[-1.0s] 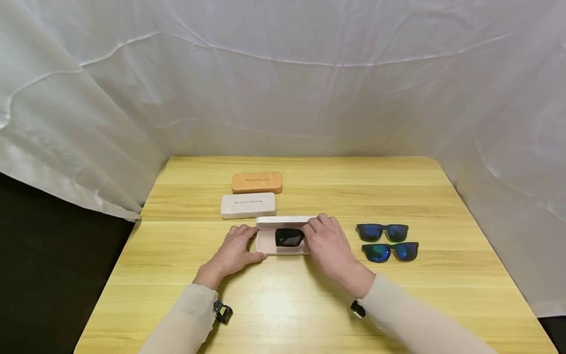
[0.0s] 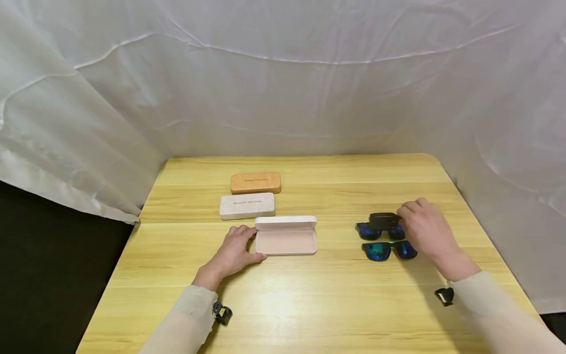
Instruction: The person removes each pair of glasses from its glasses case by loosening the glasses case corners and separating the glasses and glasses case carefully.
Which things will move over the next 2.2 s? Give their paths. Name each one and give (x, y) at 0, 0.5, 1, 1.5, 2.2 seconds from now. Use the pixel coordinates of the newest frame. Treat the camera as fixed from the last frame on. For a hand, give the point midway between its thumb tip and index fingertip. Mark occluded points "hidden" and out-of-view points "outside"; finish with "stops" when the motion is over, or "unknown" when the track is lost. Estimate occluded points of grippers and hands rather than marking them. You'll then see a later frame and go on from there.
black sunglasses with dark grey lenses: (388, 220) (425, 220) (431, 228) (431, 229) (423, 234)
right hand: (402, 217) (441, 219) (447, 226) (447, 229) (436, 226)

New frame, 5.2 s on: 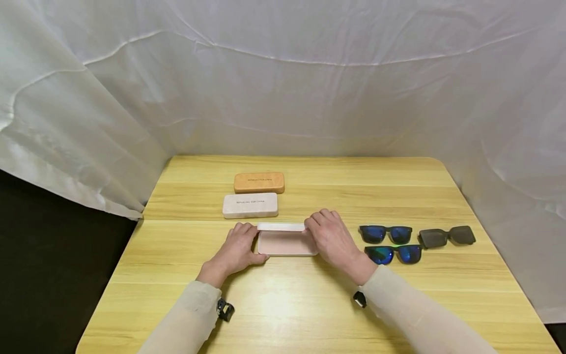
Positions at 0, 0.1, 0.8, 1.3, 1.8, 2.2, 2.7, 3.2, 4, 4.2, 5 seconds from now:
left hand: (265, 245) (265, 245) (266, 245) (266, 244) (266, 244) (267, 243) (266, 243) (268, 242) (271, 243) (270, 243) (275, 233)
right hand: (308, 229) (308, 230) (308, 234) (307, 237) (307, 242) (307, 250) (309, 249) (313, 240) (311, 240) (311, 240) (317, 230)

